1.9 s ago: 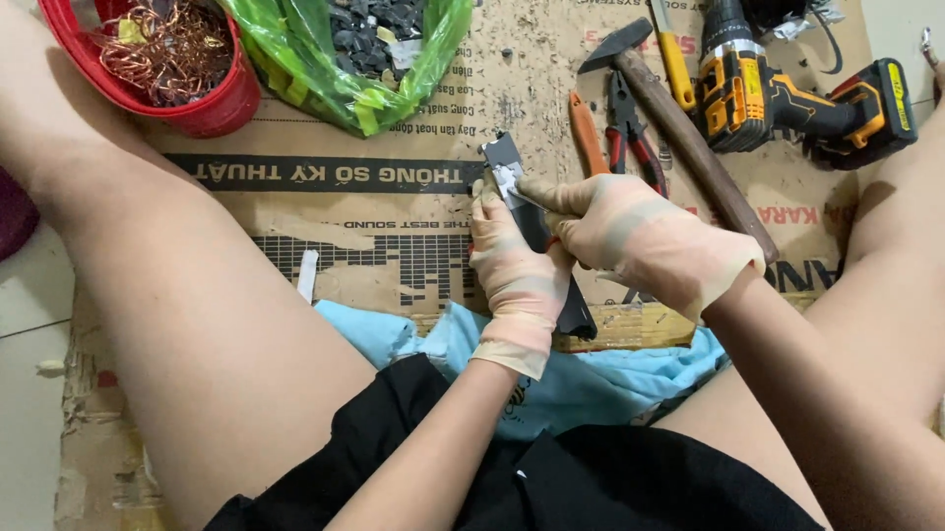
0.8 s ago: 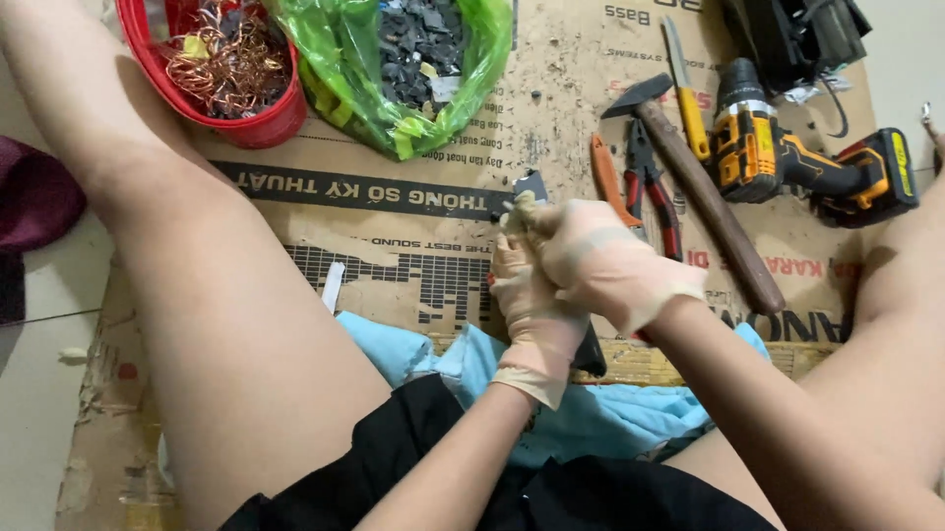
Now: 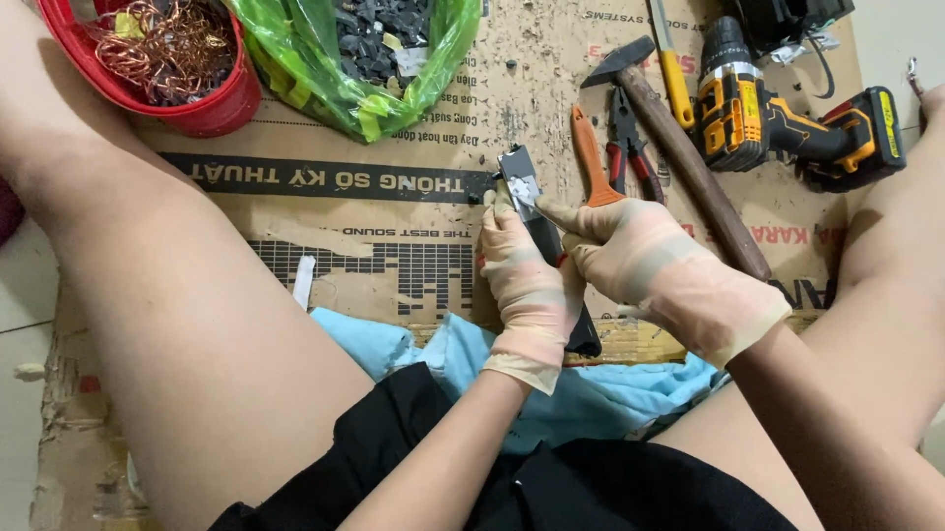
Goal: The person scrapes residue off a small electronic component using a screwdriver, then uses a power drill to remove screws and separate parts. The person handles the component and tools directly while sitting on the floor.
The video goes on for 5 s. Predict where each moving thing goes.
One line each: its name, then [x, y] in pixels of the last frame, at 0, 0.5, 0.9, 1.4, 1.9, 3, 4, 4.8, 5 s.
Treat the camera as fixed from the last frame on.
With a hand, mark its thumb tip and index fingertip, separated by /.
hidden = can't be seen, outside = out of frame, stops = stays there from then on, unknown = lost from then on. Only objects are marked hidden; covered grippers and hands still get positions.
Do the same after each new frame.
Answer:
small flathead screwdriver: [555, 218] [554, 220] [558, 227] [550, 220] hidden hidden [556, 216] [566, 240] [564, 239]
left hand: [574, 260]/[510, 206] [563, 238]/[509, 208] [584, 265]/[516, 207] [565, 245]/[514, 201] [567, 250]/[513, 207] [550, 244]/[512, 207] [574, 250]/[515, 207] [573, 260]/[512, 206] [574, 262]/[512, 206]
right hand: [568, 249]/[550, 222] [561, 254]/[544, 224] [571, 252]/[552, 224] [574, 249]/[548, 219] [563, 245]/[543, 210] [554, 254]/[536, 222] [563, 229]/[564, 208] [586, 263]/[580, 268] [582, 264]/[572, 251]

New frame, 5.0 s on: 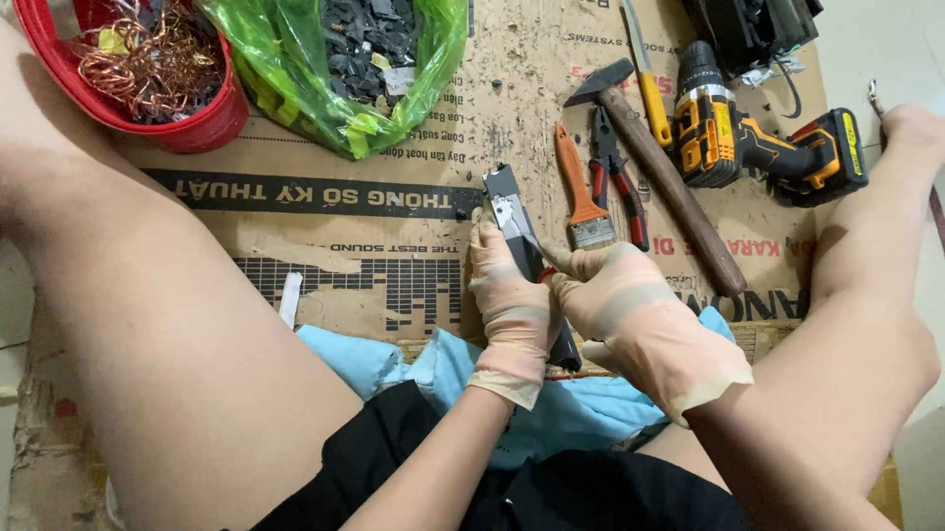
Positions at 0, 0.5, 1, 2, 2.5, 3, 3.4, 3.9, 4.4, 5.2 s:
small flathead screwdriver: [540, 257] [529, 231] [527, 233] [527, 216] [527, 206] [532, 214] [524, 205] [519, 209] [520, 215] [538, 231]
left hand: [551, 277]/[489, 222] [557, 266]/[491, 219] [550, 255]/[493, 221] [511, 236]/[503, 214] [551, 276]/[494, 226] [543, 280]/[493, 226] [542, 278]/[496, 227] [547, 278]/[493, 226] [554, 277]/[492, 224] [557, 272]/[499, 225]
right hand: [558, 281]/[548, 267] [535, 247]/[525, 226] [535, 247]/[534, 228] [525, 198]/[506, 166] [528, 217]/[525, 168] [560, 246]/[521, 223] [566, 231]/[530, 229] [548, 237]/[493, 191] [535, 240]/[504, 197] [539, 241]/[523, 184]

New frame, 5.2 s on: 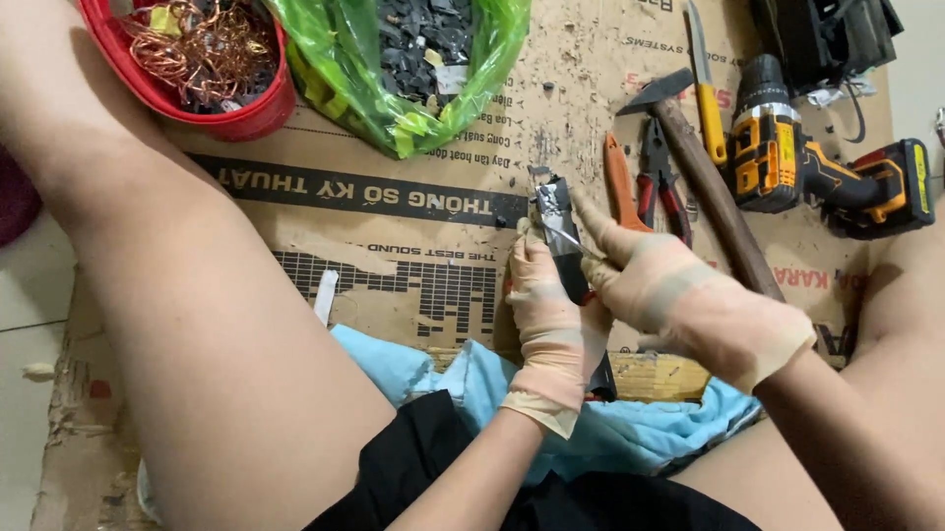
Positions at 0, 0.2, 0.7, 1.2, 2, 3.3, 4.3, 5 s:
small flathead screwdriver: [585, 248] [577, 245] [575, 244] [574, 243] [573, 244] [596, 285] [599, 280] [590, 275]
left hand: [594, 288]/[538, 234] [586, 295]/[538, 241] [579, 277]/[536, 235] [585, 267]/[546, 234] [595, 276]/[541, 234] [585, 300]/[538, 244] [583, 300]/[536, 239] [586, 293]/[534, 241]
right hand: [586, 259]/[573, 197] [585, 270]/[561, 222] [577, 275]/[551, 222] [582, 256]/[568, 203] [566, 258]/[557, 215] [593, 314]/[586, 277] [604, 304]/[593, 270] [602, 308]/[588, 285]

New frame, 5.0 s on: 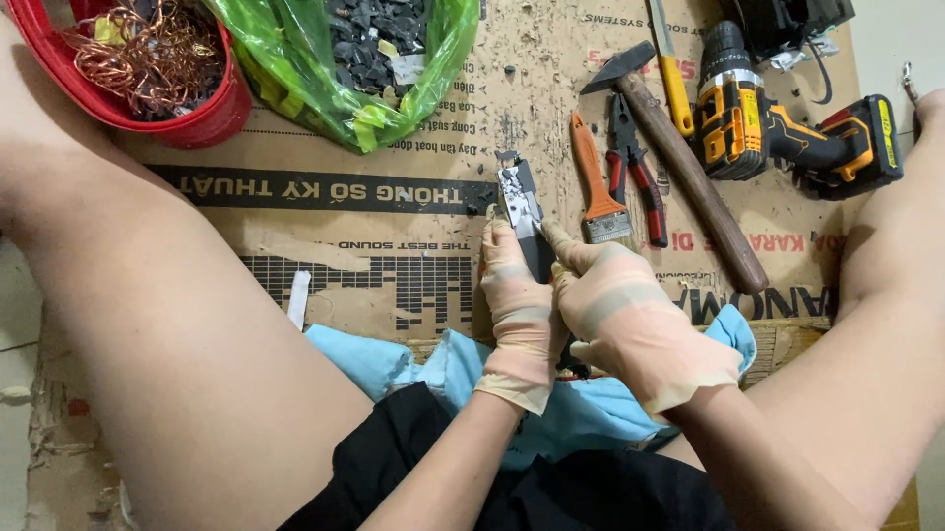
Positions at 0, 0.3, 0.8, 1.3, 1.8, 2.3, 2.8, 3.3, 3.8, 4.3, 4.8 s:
long black plastic component with label: [537, 258] [538, 256] [541, 253] [530, 255] [539, 254] [533, 259] [525, 265] [515, 272] [506, 229] [504, 212] [516, 201]
small flathead screwdriver: [549, 245] [548, 233] [543, 210] [562, 174] [580, 143] [590, 215] [626, 190] stops
yellow-handled knife: [669, 62] [669, 62] [669, 62] [669, 62] [669, 62] [669, 62] [669, 62] [660, 54] [616, 225] [558, 245] [559, 220]
left hand: [559, 266]/[505, 219] [560, 252]/[504, 213] [563, 265]/[508, 213] [496, 225]/[510, 204] [562, 266]/[505, 217] [556, 271]/[505, 220] [546, 275]/[497, 234] [535, 294]/[488, 273] [505, 263]/[479, 224] [501, 242]/[460, 190] [503, 246]/[466, 191]
right hand: [566, 277]/[555, 256] [558, 249]/[548, 220] [550, 219]/[541, 198] [537, 229]/[526, 185] [581, 156]/[584, 127] [579, 231]/[577, 205] [671, 121]/[671, 121] [651, 97]/[670, 99] [621, 239]/[608, 217] [570, 251]/[563, 261] [576, 238]/[568, 236]

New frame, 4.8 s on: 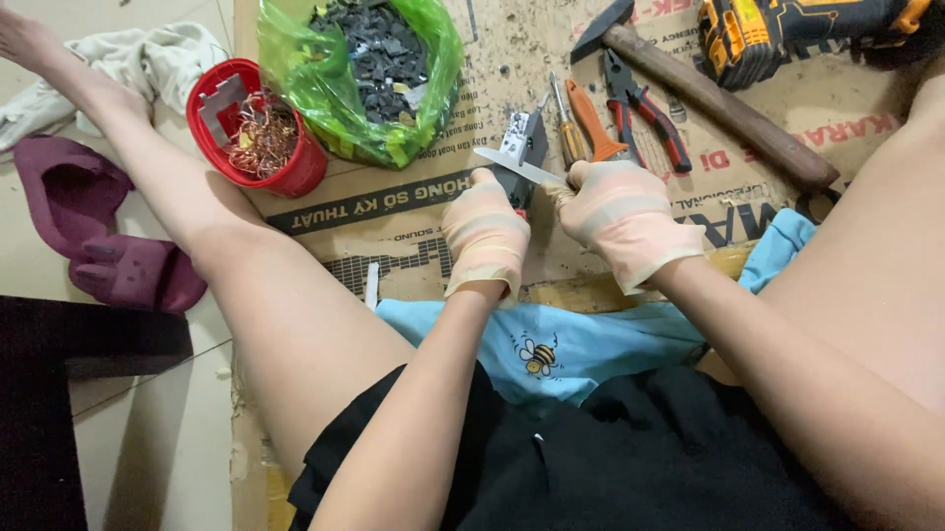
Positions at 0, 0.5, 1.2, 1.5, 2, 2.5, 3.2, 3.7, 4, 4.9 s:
long black plastic component with label: [515, 180] [516, 176] [509, 180] [510, 182] [511, 182] [497, 181] [508, 189] [507, 193] stops
yellow-handled knife: [552, 183] [535, 145] [514, 130] [521, 133] [588, 96] [518, 178] [534, 187] [513, 172] [519, 191] [514, 179]
left hand: [513, 220]/[474, 186] [514, 221]/[477, 184] [510, 223]/[473, 193] [510, 226]/[475, 193] [501, 221]/[470, 190] [496, 234]/[462, 203] [511, 254]/[482, 225] [508, 247]/[478, 216] [505, 243]/[476, 210] [496, 242]/[464, 204]
right hand: [565, 192]/[572, 195] [540, 154]/[556, 154] [520, 129]/[528, 128] [521, 134]/[536, 118] [574, 107]/[589, 130] [520, 180]/[541, 185] [544, 191]/[560, 212] [529, 178]/[535, 198] [533, 189]/[538, 202] [524, 186]/[533, 193]

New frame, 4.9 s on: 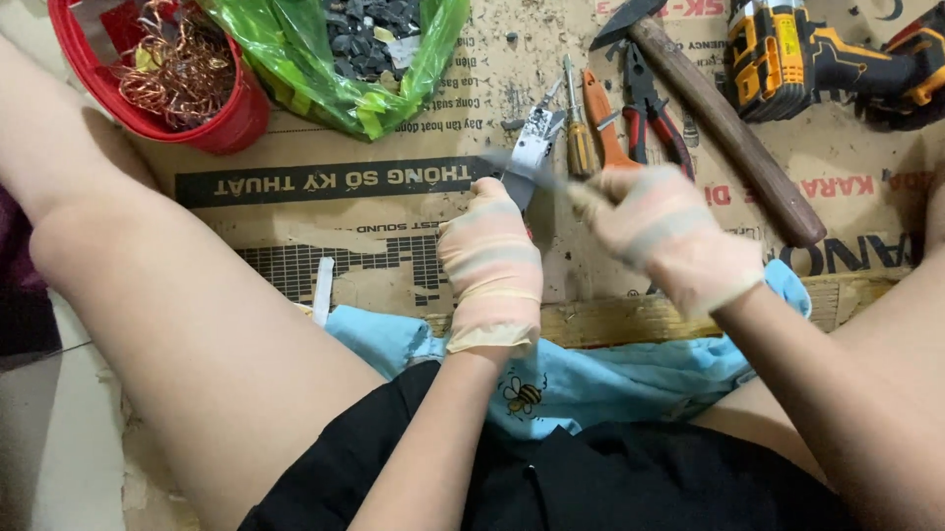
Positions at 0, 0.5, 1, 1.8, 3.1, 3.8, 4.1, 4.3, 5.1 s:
long black plastic component with label: [520, 186] [522, 190] [521, 184] [522, 186] [524, 186] [522, 186] [533, 187] [524, 189] [532, 202]
yellow-handled knife: [567, 187] [568, 195] [584, 147] [564, 135] [576, 156] [583, 172] [688, 112] [725, 115] [677, 208]
orange and black power drill: [827, 56] [827, 56] [827, 56] [827, 56] [827, 56] [827, 56] [827, 56] [827, 56] [830, 88]
left hand: [507, 242]/[474, 190] [501, 238]/[472, 189] [505, 243]/[474, 193] [512, 245]/[476, 193] [494, 225]/[486, 206] [493, 218]/[482, 193] [497, 220]/[485, 194] [491, 222]/[481, 192] [522, 238]/[482, 187]
right hand: [579, 198]/[578, 203] [573, 199]/[575, 203] [587, 158]/[586, 154] [578, 151]/[577, 153] [576, 157]/[579, 168] [598, 156]/[607, 193] [688, 113]/[699, 150] [731, 128]/[738, 143] [835, 120]/[844, 96]

